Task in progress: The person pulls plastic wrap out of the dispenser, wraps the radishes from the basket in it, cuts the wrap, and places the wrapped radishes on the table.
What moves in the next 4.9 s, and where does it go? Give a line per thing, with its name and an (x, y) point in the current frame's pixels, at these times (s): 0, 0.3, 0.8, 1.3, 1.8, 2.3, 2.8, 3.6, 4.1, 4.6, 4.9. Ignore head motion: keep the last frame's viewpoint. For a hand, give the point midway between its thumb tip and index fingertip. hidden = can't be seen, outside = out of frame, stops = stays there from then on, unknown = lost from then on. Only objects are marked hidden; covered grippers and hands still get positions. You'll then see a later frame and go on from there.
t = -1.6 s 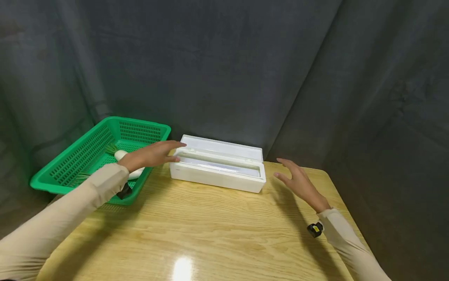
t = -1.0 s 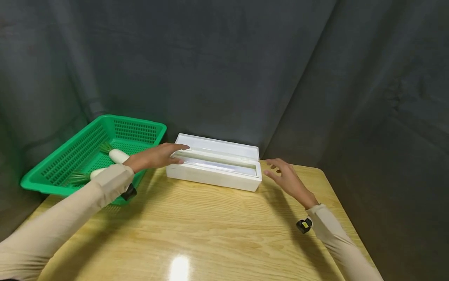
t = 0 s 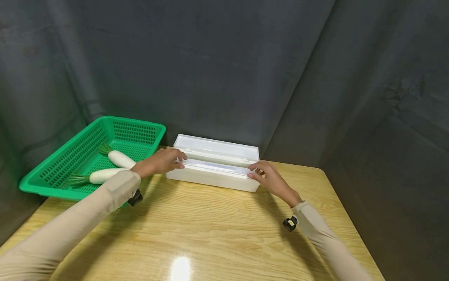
left hand: (186, 164) (186, 166) (186, 165) (186, 164) (186, 162) (185, 161) (185, 160) (187, 156) (186, 153) stops

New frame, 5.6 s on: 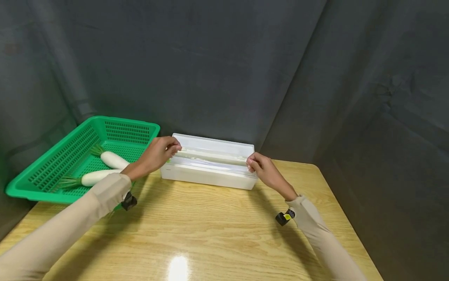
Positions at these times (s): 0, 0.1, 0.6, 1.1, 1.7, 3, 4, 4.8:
left hand: (181, 151) (181, 151) (180, 150) (179, 152) (178, 150) (175, 147) (175, 144) (172, 145)
right hand: (251, 164) (251, 164) (252, 164) (253, 165) (254, 164) (259, 163) (265, 161) (267, 163)

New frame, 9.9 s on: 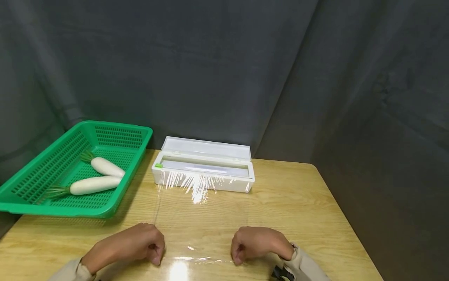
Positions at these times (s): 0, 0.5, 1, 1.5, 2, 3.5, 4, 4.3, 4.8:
left hand: (159, 267) (160, 268) (172, 224) (169, 183) (163, 172) (164, 167) (163, 163) (159, 160) (150, 156)
right hand: (241, 267) (247, 268) (241, 256) (228, 220) (226, 199) (247, 173) stops

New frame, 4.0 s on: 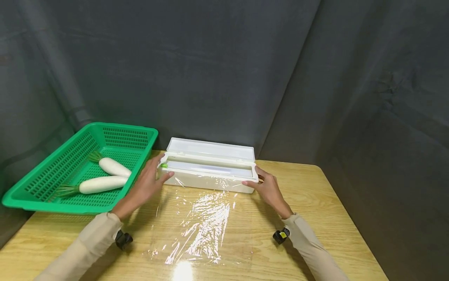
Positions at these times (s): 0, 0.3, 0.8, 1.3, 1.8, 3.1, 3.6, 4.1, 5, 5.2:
white radish with green leaves: (99, 184) (99, 184) (99, 184) (99, 184) (99, 184) hidden (100, 191) (99, 190) (100, 168) (102, 166)
left hand: (167, 163) (164, 160) (155, 156) (143, 156) (131, 159) unknown

